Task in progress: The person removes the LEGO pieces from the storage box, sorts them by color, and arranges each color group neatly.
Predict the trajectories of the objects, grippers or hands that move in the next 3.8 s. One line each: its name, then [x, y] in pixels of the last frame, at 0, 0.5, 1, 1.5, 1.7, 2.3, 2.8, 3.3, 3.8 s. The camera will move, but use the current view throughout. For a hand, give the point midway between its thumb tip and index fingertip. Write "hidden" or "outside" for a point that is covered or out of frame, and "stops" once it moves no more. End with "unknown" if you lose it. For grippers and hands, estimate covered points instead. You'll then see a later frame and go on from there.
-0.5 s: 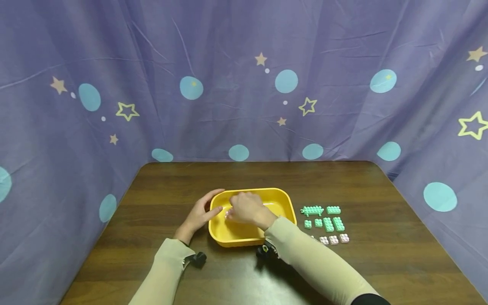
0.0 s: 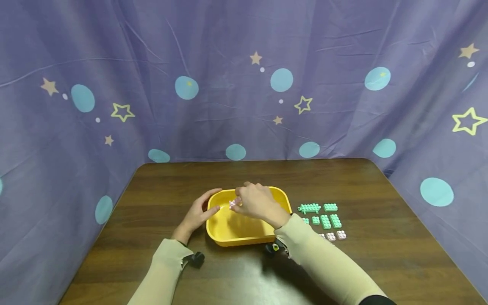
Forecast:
long pink LEGO piece with pegs: [236, 203] [265, 194] [299, 203] [316, 224] [318, 232] [320, 243] [319, 244] stops
right hand: [229, 202] [257, 196] [289, 203] [307, 224] [308, 231] [310, 242] [310, 244] [311, 246] [312, 248]

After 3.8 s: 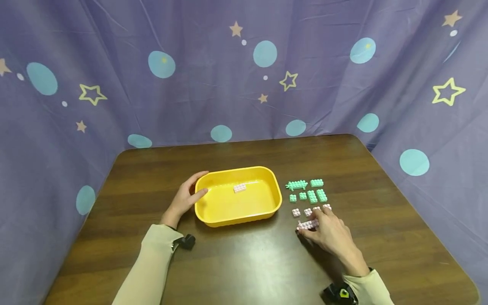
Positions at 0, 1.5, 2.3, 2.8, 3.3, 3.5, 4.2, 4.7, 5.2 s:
pink rectangular LEGO brick: [239, 188] [239, 188] [239, 188] hidden hidden hidden hidden [244, 179] [282, 170]
right hand: [300, 225] [272, 193] [231, 189] [231, 190] [231, 189] [231, 190] [231, 189] [239, 177] [274, 172]

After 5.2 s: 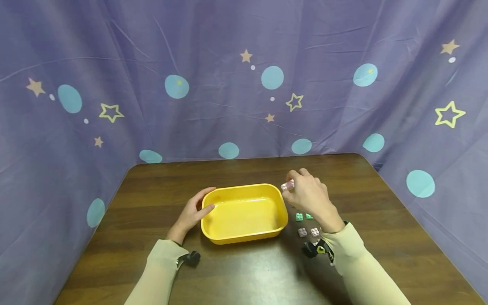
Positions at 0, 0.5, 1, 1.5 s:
pink rectangular LEGO brick: [288, 186] [322, 204] [338, 227] [339, 239]
right hand: [281, 187] [315, 204] [330, 228] [332, 239]

